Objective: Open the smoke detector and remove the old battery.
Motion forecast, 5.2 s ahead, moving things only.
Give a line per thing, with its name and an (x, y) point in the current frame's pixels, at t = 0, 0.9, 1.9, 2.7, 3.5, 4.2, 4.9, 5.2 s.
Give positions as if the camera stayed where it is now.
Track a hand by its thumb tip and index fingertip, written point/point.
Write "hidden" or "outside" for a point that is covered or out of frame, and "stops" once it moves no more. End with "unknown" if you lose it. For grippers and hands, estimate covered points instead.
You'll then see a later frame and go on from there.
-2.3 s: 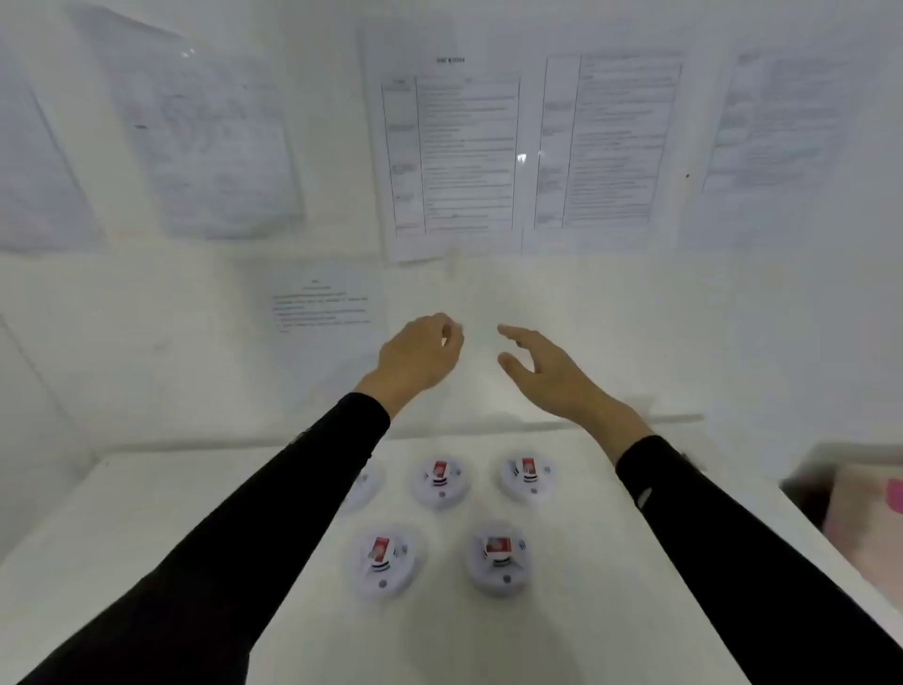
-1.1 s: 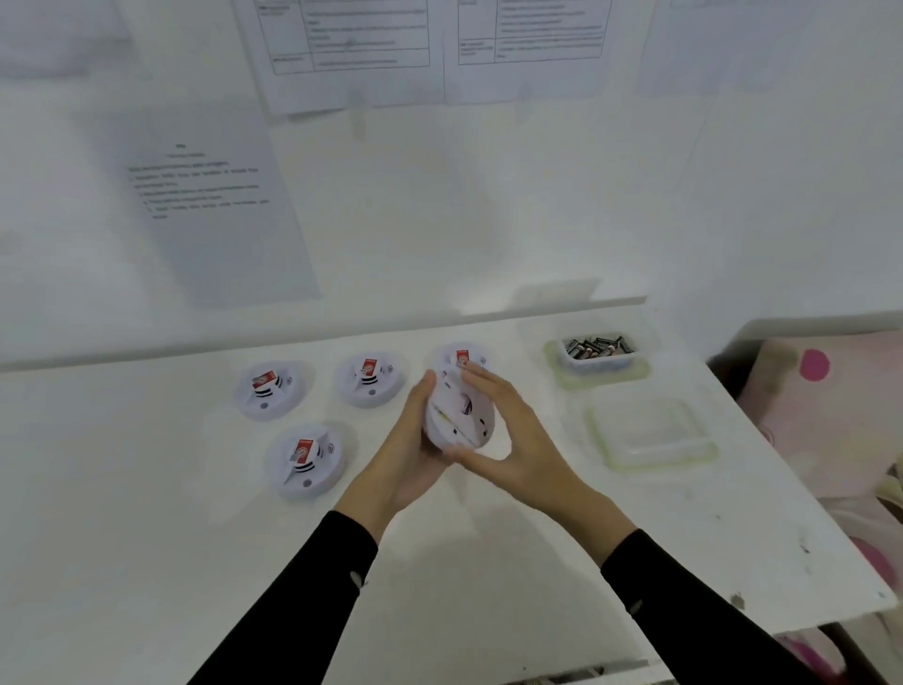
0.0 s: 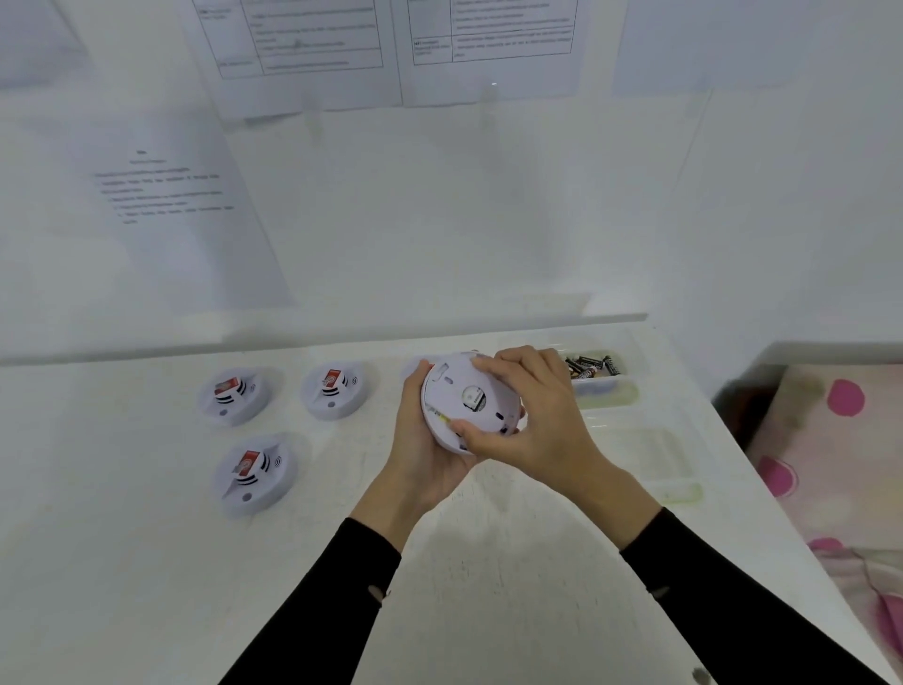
white round smoke detector: (468, 403) (412, 420) (493, 417) (434, 413) (481, 405) (541, 400) (554, 396) (548, 392)
white plastic cover plate: (476, 398) (493, 492) (500, 524) stops
black and silver battery: hidden (423, 420) (500, 418) (460, 417) (505, 407) (613, 454) (599, 467) (593, 472)
blue and yellow battery: hidden (436, 425) (516, 423) (472, 424) (518, 412) (552, 403) (563, 401) (558, 397)
clear plastic tub: (646, 460) (646, 460) (646, 460) (646, 460) (646, 460) (646, 460) (632, 464) (614, 465)
left hand: (434, 361)/(488, 366) (381, 397)/(425, 384) (452, 389)/(495, 374) (408, 376)/(457, 366) (447, 372)/(503, 374) (492, 373)/(536, 368) (509, 371)/(544, 365) (505, 369)/(538, 363)
right hand: (451, 422)/(476, 361) (488, 526)/(488, 463) (518, 445)/(526, 398) (491, 401)/(475, 393) (509, 430)/(507, 381) (605, 460)/(604, 459) (603, 487)/(593, 487) (585, 488)/(574, 486)

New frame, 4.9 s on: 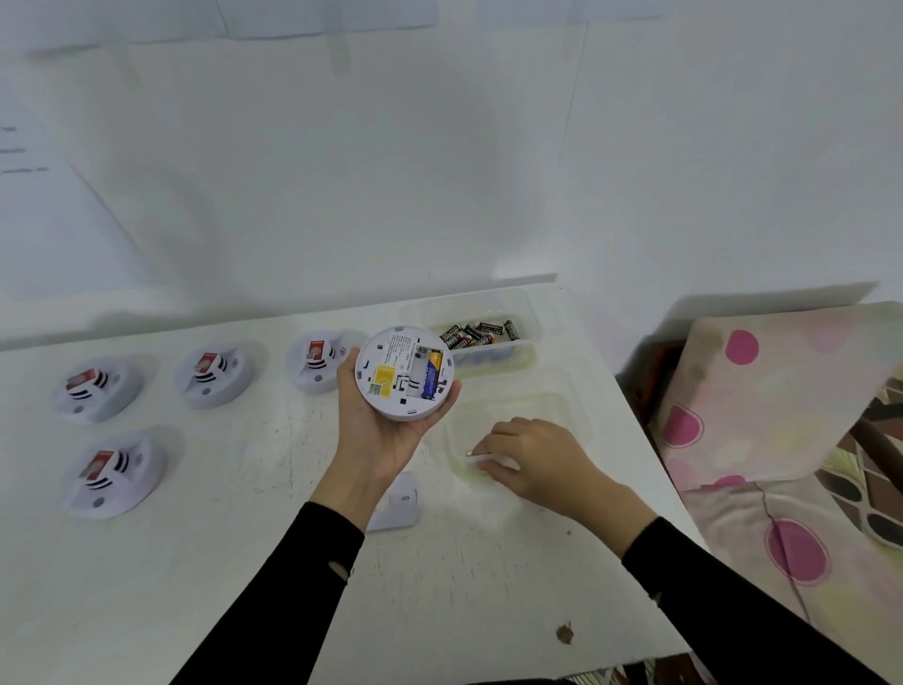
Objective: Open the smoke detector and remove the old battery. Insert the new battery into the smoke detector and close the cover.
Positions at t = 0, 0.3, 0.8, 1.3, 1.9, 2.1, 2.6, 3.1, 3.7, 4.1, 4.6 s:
white round smoke detector: (404, 373) (398, 369) (393, 370) (409, 370) (399, 378) (382, 376) (343, 394) (291, 451) (290, 444) (277, 443) (277, 443)
white round smoke detector: (111, 475) (111, 475) (111, 475) (111, 475) (111, 475) (111, 475) (111, 475) (111, 475) (111, 475) (111, 475) (71, 461)
white plastic cover plate: (394, 503) (394, 503) (394, 503) (394, 503) (394, 503) (394, 503) (394, 503) (365, 476) (353, 433) (340, 431) (340, 431)
black and silver battery: (485, 437) (478, 443) (466, 453) stops
blue and yellow battery: (432, 374) (427, 370) (423, 372) (436, 376) (429, 389) (480, 382) (476, 428) stops
clear plastic tub: (514, 432) (495, 435) stops
left hand: (369, 346)/(416, 337) (365, 344)/(412, 334) (354, 344)/(404, 329) (362, 340)/(406, 319) (359, 352)/(400, 335) (339, 355)/(379, 338) (310, 375)/(339, 356) (261, 449)/(276, 448) (263, 433)/(274, 440) (152, 455)/(113, 427) (31, 451)/(109, 432)
right hand: (481, 459)/(475, 459) (462, 462)/(455, 460) (454, 367)/(445, 352) (473, 349)/(446, 353) (425, 368)/(434, 366) (486, 366)/(484, 369) (454, 395)/(453, 401) (391, 510)/(357, 504) (369, 446)/(358, 436) (221, 446)/(194, 428) (121, 444)/(126, 420)

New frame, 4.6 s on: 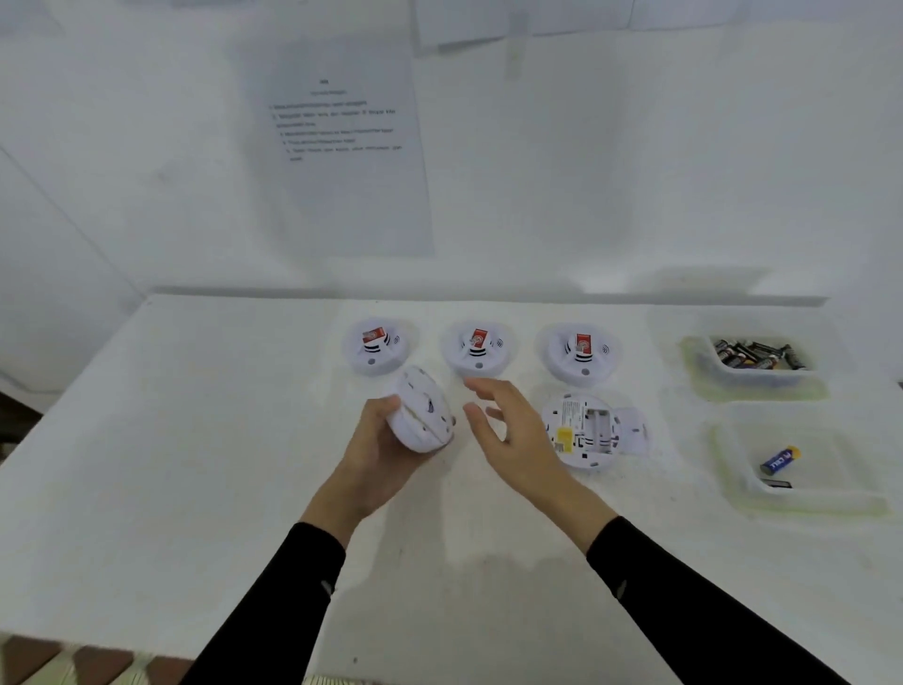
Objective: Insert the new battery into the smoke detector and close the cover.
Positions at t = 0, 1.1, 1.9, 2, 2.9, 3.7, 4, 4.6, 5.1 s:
white round smoke detector: (420, 410) (696, 400) (680, 409) (705, 407) (771, 394) (755, 390) (758, 391) (744, 389) (707, 384)
white plastic cover plate: (429, 404) (733, 408) (698, 536) stops
red battery: hidden (712, 407) (706, 420) (735, 420) (813, 410) hidden hidden hidden hidden
blue and yellow battery: hidden hidden (696, 415) (724, 414) (792, 401) (775, 396) (794, 398) (782, 394) (785, 462)
left hand: (412, 396)/(433, 388) (644, 352)/(691, 360) (642, 378)/(690, 369) (669, 375)/(712, 365) (739, 356)/(782, 361) (713, 351)/(764, 351) (720, 355)/(772, 361) (692, 356)/(762, 357) (680, 350)/(707, 348)
right hand: (468, 404)/(463, 382) (730, 448)/(738, 371) (772, 458)/(760, 440) (792, 421)/(776, 404) (807, 392)/(828, 397) (784, 416)/(788, 367) (779, 422)/(793, 372) (793, 426)/(765, 411) (765, 436)/(763, 446)

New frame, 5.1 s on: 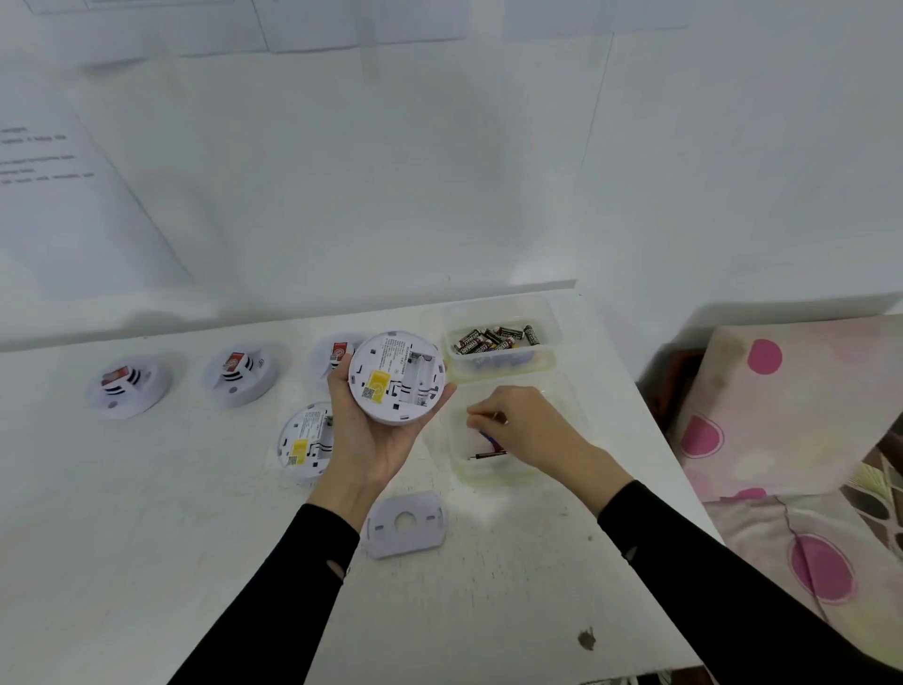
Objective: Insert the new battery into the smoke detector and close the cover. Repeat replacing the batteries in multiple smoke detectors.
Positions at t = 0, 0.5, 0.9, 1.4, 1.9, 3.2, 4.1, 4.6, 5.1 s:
white round smoke detector: (397, 377) (312, 415) (112, 483) (117, 473) (119, 474) (104, 485) stops
white round smoke detector: (127, 386) (127, 386) (127, 386) (127, 386) (127, 386) (126, 385) (289, 387) (405, 402) (427, 419)
white plastic cover plate: (405, 523) (399, 526) (236, 542) (195, 468) (181, 479) stops
white plastic cover plate: hidden hidden hidden hidden hidden hidden (272, 383) (401, 400) (432, 421)
left hand: (361, 349)/(409, 342) (271, 397)/(319, 376) (62, 472)/(123, 443) (81, 460)/(103, 469) (86, 460)/(101, 468) (109, 401)/(77, 374) (232, 366)/(308, 357) (357, 366)/(422, 369) (385, 383)/(447, 385)
right hand: (472, 416)/(482, 425) (414, 557)/(404, 554) (257, 572)/(240, 567) (190, 493)/(175, 488) (187, 504)/(187, 504) (185, 494)/(180, 462) (252, 404)/(289, 349) (385, 431)/(408, 366) (426, 459)/(432, 383)

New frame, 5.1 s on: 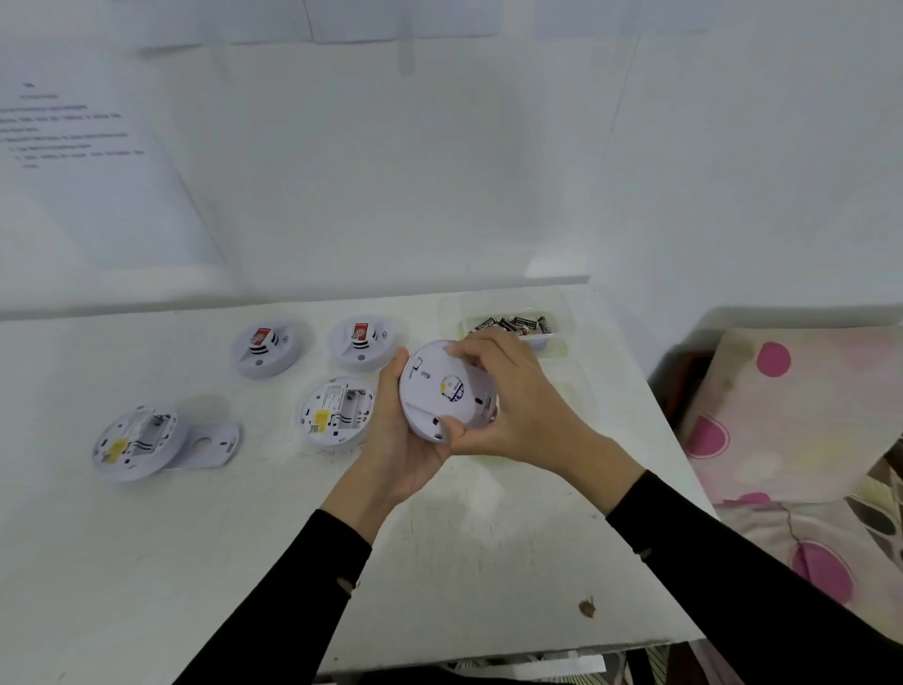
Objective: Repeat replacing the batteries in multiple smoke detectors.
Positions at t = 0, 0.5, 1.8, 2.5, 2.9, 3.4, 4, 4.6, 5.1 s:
white round smoke detector: (444, 391) (357, 382) (428, 371) (418, 366) (419, 365) (427, 365) (436, 368) (436, 375) (448, 375)
white plastic cover plate: (451, 388) (438, 508) (431, 493) stops
red battery: hidden (384, 385) (451, 384) (498, 348) (486, 401) stops
blue and yellow battery: hidden (371, 383) (441, 377) (429, 369) (431, 369) (439, 370) (448, 367) (448, 376) (457, 378)
left hand: (408, 352)/(465, 358) (320, 360)/(378, 356) (390, 337)/(429, 328) (379, 340)/(417, 325) (376, 339)/(415, 325) (385, 337)/(429, 327) (395, 339)/(442, 332) (396, 345)/(446, 343) (413, 343)/(460, 340)
right hand: (444, 422)/(452, 354) (449, 542)/(432, 472) (473, 355)/(462, 361) (507, 332)/(507, 333) (502, 380)/(501, 378) (444, 385)/(440, 338) (447, 394)/(456, 334) (458, 395)/(451, 349) (456, 401)/(455, 356)

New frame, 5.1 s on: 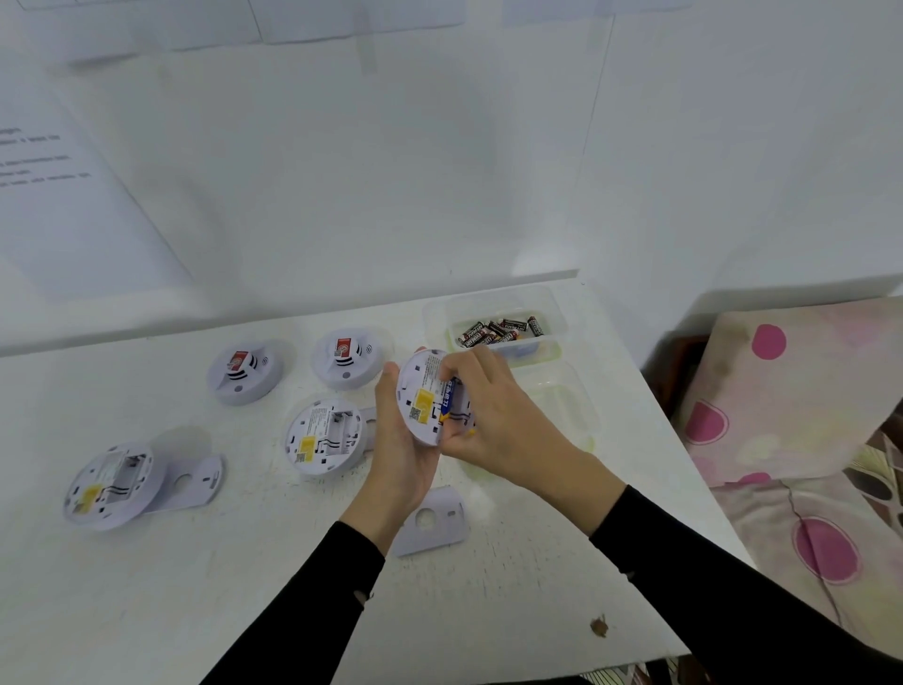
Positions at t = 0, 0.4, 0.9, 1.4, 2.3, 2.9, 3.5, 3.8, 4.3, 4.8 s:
white round smoke detector: (436, 398) (443, 402) (439, 395) (425, 387) (358, 405) (245, 401) (40, 375) (67, 381) (101, 386) (97, 401)
white plastic cover plate: (429, 520) (429, 520) (429, 520) (429, 520) (429, 520) (354, 504) (130, 399) (134, 392) (140, 387) (140, 387)
blue and yellow battery: (446, 400) (455, 404) (453, 392) (451, 383) (515, 415) stops
left hand: (397, 365)/(447, 357) (400, 369)/(457, 362) (395, 362)/(450, 358) (382, 360)/(441, 357) (317, 382)/(372, 368) (182, 378)/(263, 366) outside/(39, 355) (33, 382)/(64, 394) (69, 385)/(90, 396) (67, 388)/(82, 404)
right hand: (447, 424)/(442, 376) (456, 421)/(450, 368) (447, 420)/(450, 361) (459, 408)/(434, 401) (428, 507)/(432, 497) (354, 533)/(348, 491) (125, 416)/(139, 379) (133, 409)/(148, 373) (148, 397)/(170, 343) (208, 406)/(231, 335)

